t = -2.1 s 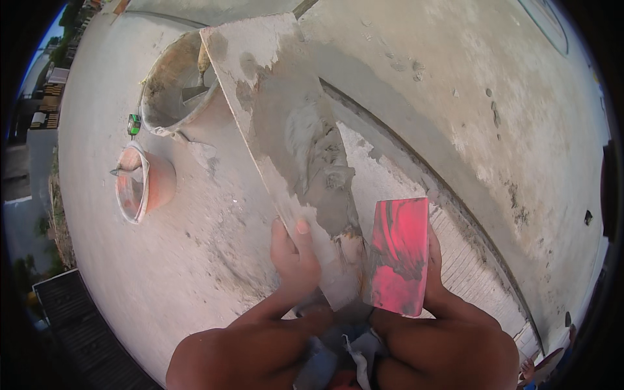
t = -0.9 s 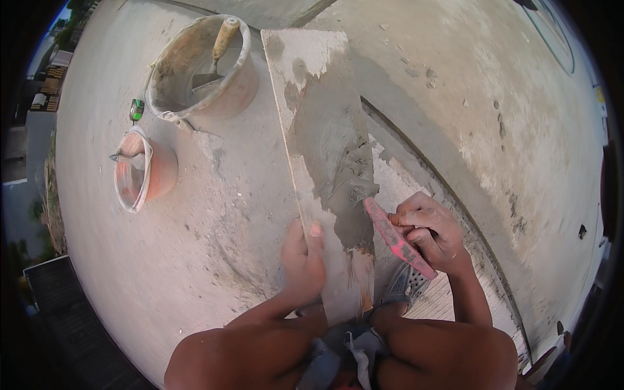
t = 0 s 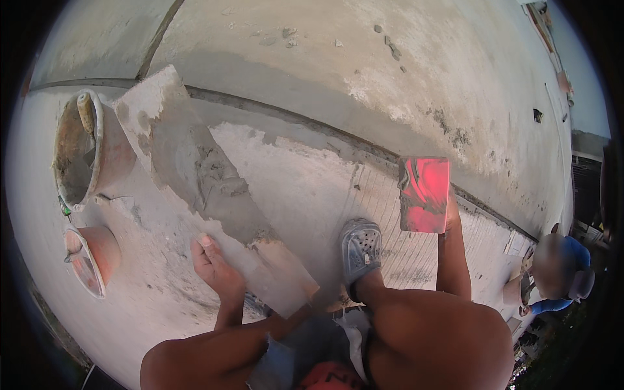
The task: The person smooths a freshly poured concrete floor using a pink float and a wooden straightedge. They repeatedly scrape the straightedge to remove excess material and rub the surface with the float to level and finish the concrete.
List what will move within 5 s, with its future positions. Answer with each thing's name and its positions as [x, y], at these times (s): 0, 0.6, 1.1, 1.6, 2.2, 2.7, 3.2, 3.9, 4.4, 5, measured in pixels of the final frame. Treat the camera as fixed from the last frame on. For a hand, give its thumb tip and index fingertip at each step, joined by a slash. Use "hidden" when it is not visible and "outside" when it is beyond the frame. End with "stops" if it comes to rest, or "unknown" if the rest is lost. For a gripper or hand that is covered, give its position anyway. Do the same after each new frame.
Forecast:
pink hand float: [424, 195] [368, 173] [371, 190] [365, 195] [351, 166] [342, 163] [336, 164] [323, 159] [309, 144] [259, 217]
left hand: [202, 238]/[214, 236] [203, 249]/[214, 250] [204, 248]/[217, 250] [209, 247]/[219, 243] [211, 246]/[223, 243] [214, 246]/[227, 243] [211, 249]/[226, 254] [213, 250]/[224, 246] [214, 250]/[223, 243] [206, 233]/[221, 237]
right hand: [426, 179]/[415, 169] [361, 179]/[364, 160] [366, 187]/[365, 169] [356, 185]/[352, 173] [345, 155]/[344, 148] [335, 148]/[336, 146] [324, 150]/[324, 144] [308, 141]/[311, 142] [295, 128]/[298, 129] [271, 226]/[259, 202]

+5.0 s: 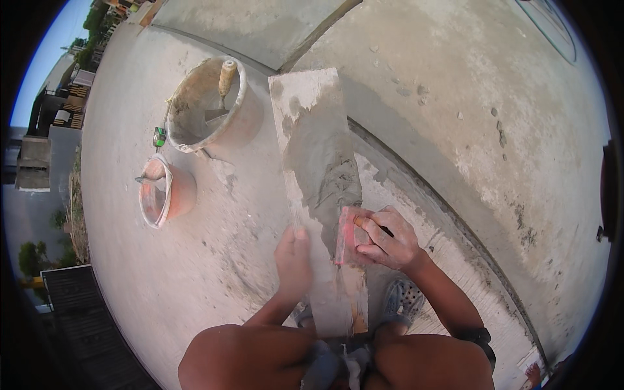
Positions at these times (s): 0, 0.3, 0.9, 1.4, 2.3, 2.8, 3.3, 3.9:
mortar-covered wooden board: [324, 190] [288, 196] [273, 209] [268, 206] [256, 173] [287, 162] [298, 180] [335, 207]
pink hand float: [353, 236] [408, 250] [380, 187] [374, 209] [395, 261] [359, 247] [372, 250] [418, 264]
left hand: [298, 228]/[309, 238] [277, 241]/[289, 246] [262, 248]/[276, 249] [262, 252]/[271, 242] [273, 243]/[268, 229] [302, 248]/[292, 234] [300, 246]/[304, 240] [306, 238]/[314, 253]
right hand: [356, 248]/[361, 224] [403, 250]/[407, 231] [377, 175]/[382, 173] [369, 192]/[371, 186] [405, 237]/[389, 224] [378, 229]/[360, 217] [380, 231]/[371, 216] [393, 255]/[388, 249]

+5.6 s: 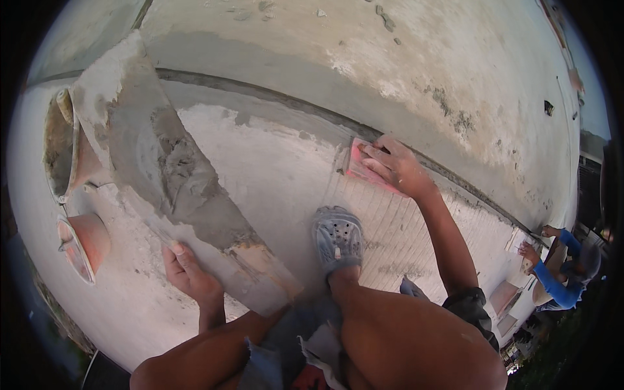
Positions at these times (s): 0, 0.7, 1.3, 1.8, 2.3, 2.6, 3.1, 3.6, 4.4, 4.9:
mortar-covered wooden board: [166, 180] [178, 172] [180, 167] [189, 162] [174, 163] [170, 166] [163, 170] [148, 182] [161, 165] [172, 124]
pink hand float: [374, 168] [391, 199] [408, 177] [406, 174] [398, 193] [408, 176] [378, 197] [321, 141] [304, 156] [244, 187]
left hand: [171, 245]/[185, 238] [182, 236]/[194, 237] [183, 238]/[196, 232] [191, 233]/[200, 229] [182, 237]/[194, 230] [175, 241]/[188, 236] [182, 242]/[181, 224] [173, 253]/[168, 235] [174, 238]/[176, 224] [205, 228]/[200, 220]
right hand: [371, 169]/[367, 150] [385, 194]/[381, 176] [401, 182]/[401, 163] [400, 179]/[399, 159] [395, 193]/[393, 176] [404, 179]/[404, 161] [373, 187]/[369, 168] [312, 148]/[311, 131] [286, 139]/[282, 137] [251, 154]/[239, 148]

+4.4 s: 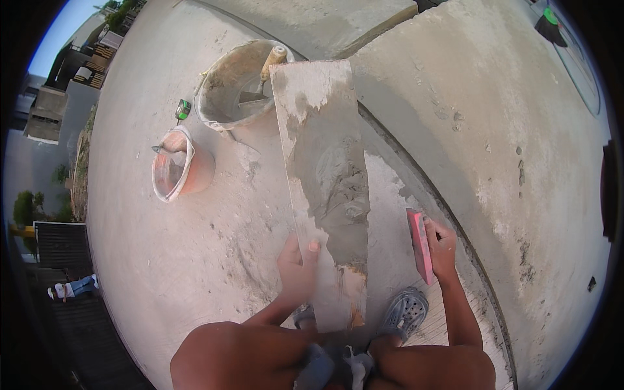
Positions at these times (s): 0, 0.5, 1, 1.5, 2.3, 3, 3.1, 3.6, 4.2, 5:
mortar-covered wooden board: [329, 185] [358, 165] [360, 177] [304, 176] [335, 187] [335, 181] [326, 182] [305, 193] [316, 188] [323, 187]
pink hand float: [420, 246] [385, 245] [394, 237] [476, 266] [477, 306] [471, 314] [461, 324] [480, 314] [459, 327] [471, 326]
left hand: [302, 244]/[305, 234] [334, 253]/[327, 245] [333, 256]/[329, 245] [287, 237]/[294, 232] [311, 238]/[315, 231] [310, 240]/[315, 234] [310, 242]/[315, 231] [289, 237]/[296, 230] [297, 236]/[301, 224] [299, 233]/[300, 222]
right hand: [417, 227]/[412, 223] [406, 226]/[397, 217] [410, 228]/[396, 209] [487, 250]/[476, 237] [476, 301]/[482, 292] [471, 310]/[475, 304] [464, 315]/[466, 310] [487, 301]/[485, 297] [462, 321]/[466, 312] [468, 324]/[478, 315]

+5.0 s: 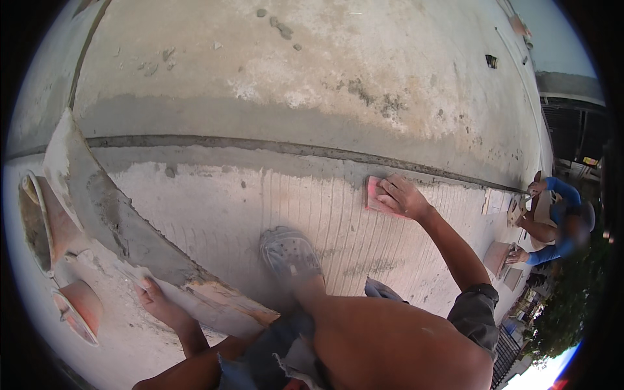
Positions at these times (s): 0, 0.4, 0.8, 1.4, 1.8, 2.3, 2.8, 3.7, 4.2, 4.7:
mortar-covered wooden board: [125, 229] [121, 226] [126, 223] [126, 227] [126, 226] [145, 213] [153, 216] [125, 202] [114, 231] [125, 216]
pink hand float: [385, 198] [384, 202] [416, 205] [416, 188] [407, 216] [395, 200] [249, 218] [193, 202] [440, 195] [421, 186]
left hand: [141, 281]/[142, 268] [143, 279]/[141, 268] [147, 276]/[145, 264] [147, 281]/[144, 267] [147, 283]/[145, 269] [159, 275]/[157, 260] [153, 269]/[153, 252] [170, 276]/[164, 265] [146, 289]/[146, 277] [155, 280]/[155, 270]
right hand: [380, 199]/[382, 184] [380, 200]/[381, 188] [425, 197]/[416, 191] [421, 195]/[416, 179] [418, 217]/[410, 205] [406, 190]/[394, 183] [255, 231]/[233, 216] [209, 175]/[179, 174] [451, 183]/[439, 174] [433, 176]/[433, 169]

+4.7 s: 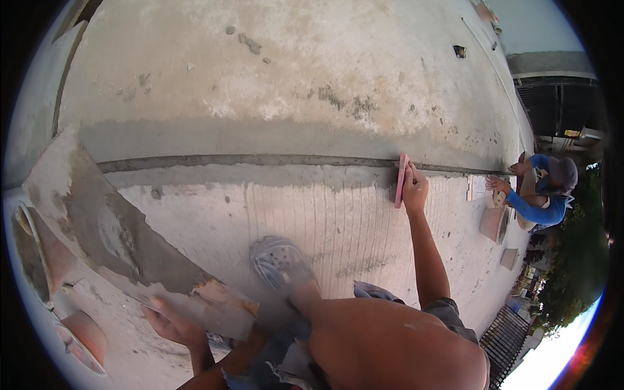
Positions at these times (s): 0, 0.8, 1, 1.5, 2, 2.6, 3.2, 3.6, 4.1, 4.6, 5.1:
mortar-covered wooden board: [117, 239] [121, 236] [121, 236] [120, 234] [117, 237] [114, 237] [110, 243] [108, 248] [107, 256] [102, 269] [104, 268]
pink hand float: [402, 180] [403, 193] [410, 187] [402, 188] [387, 201] [384, 178] [364, 204] [344, 190] [299, 192] [271, 191] [245, 197]
left hand: [153, 299]/[152, 290] [153, 297]/[151, 287] [154, 297]/[151, 286] [153, 297]/[154, 287] [153, 300]/[151, 290] [152, 304]/[151, 293] [148, 308]/[148, 296] [147, 312]/[146, 297] [150, 317]/[146, 302] [143, 326]/[143, 313] [149, 327]/[144, 311]
right hand: [412, 169]/[412, 162] [411, 197]/[402, 186] [417, 192]/[408, 180] [412, 194]/[402, 182] [398, 201]/[387, 187] [393, 186]/[380, 174] [377, 199]/[365, 188] [354, 194]/[342, 181] [312, 195]/[298, 182] [284, 193]/[271, 181] [258, 194]/[247, 182]

